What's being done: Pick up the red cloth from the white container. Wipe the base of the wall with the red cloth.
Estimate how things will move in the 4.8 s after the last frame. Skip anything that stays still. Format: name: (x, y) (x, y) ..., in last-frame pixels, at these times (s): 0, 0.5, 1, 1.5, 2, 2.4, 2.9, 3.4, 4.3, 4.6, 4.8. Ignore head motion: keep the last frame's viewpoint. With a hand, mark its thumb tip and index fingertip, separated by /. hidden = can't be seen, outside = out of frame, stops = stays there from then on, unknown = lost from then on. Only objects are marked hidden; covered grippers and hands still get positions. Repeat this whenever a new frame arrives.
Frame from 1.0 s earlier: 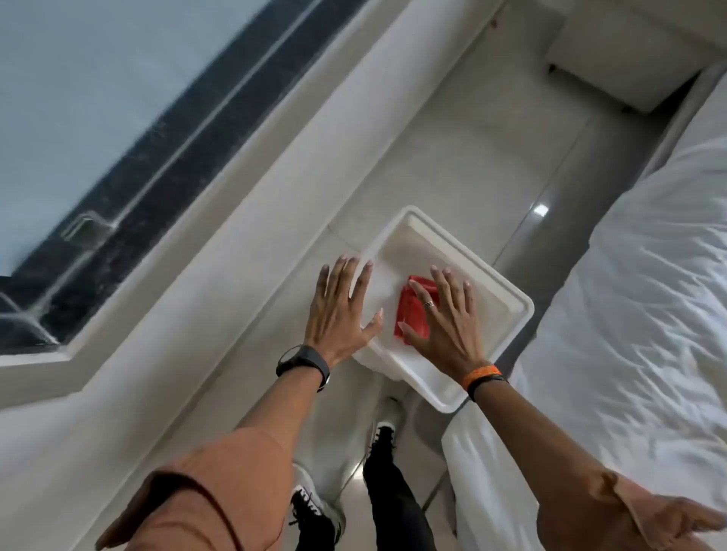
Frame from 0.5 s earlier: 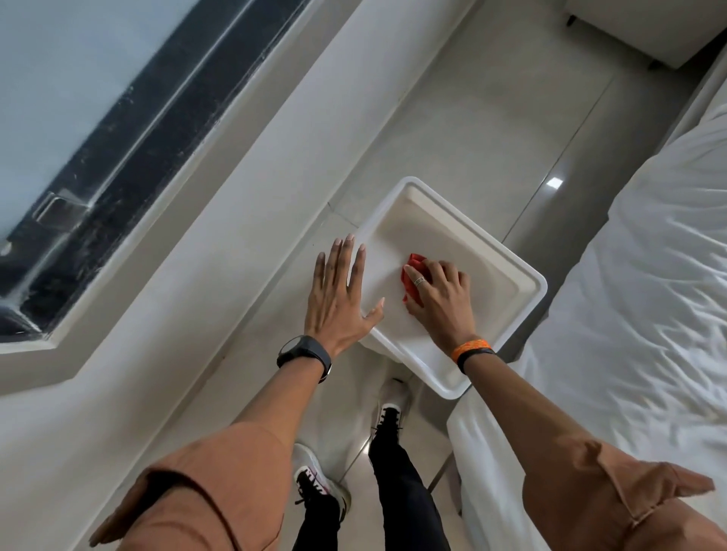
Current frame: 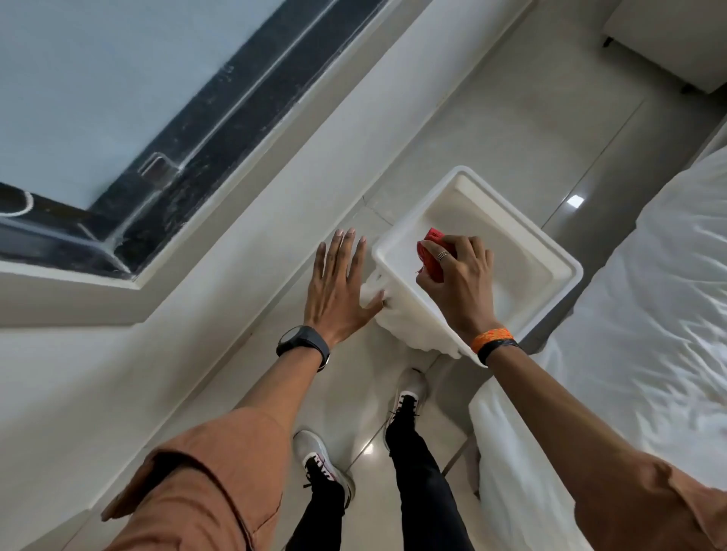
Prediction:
red cloth: (433, 255) (279, 359) (257, 362) (257, 338) (248, 343) (238, 354) (228, 365) (234, 359) (217, 380) (245, 351) (244, 349)
left hand: (385, 289)/(357, 240) (234, 387)/(219, 346) (217, 389)/(208, 359) (214, 378)/(217, 354) (209, 380)/(218, 357) (209, 381)/(218, 358) (204, 386)/(215, 363) (202, 384)/(216, 363) (205, 388)/(216, 364) (200, 384)/(215, 365) (200, 384)/(214, 365)
right hand: (427, 271)/(429, 244) (274, 375)/(276, 351) (250, 365)/(255, 351) (252, 351)/(258, 336) (240, 354)/(254, 339) (232, 365)/(245, 349) (220, 378)/(233, 363) (228, 371)/(237, 358) (212, 390)/(220, 383) (241, 357)/(250, 348) (238, 361)/(247, 348)

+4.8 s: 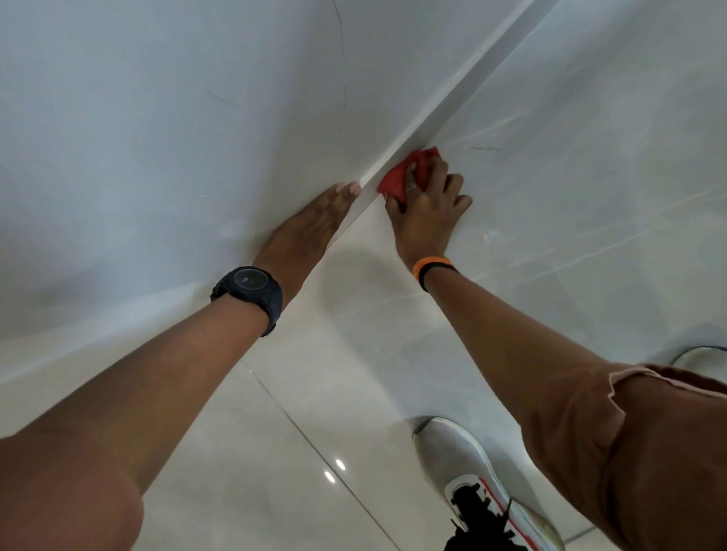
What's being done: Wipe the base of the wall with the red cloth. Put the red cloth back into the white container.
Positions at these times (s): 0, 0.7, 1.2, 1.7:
red cloth: (407, 176) (524, 184) hidden hidden
left hand: (313, 242)/(351, 195) (408, 236)/(418, 34) unknown
right hand: (392, 206)/(412, 177) (519, 228)/(520, 178) unknown

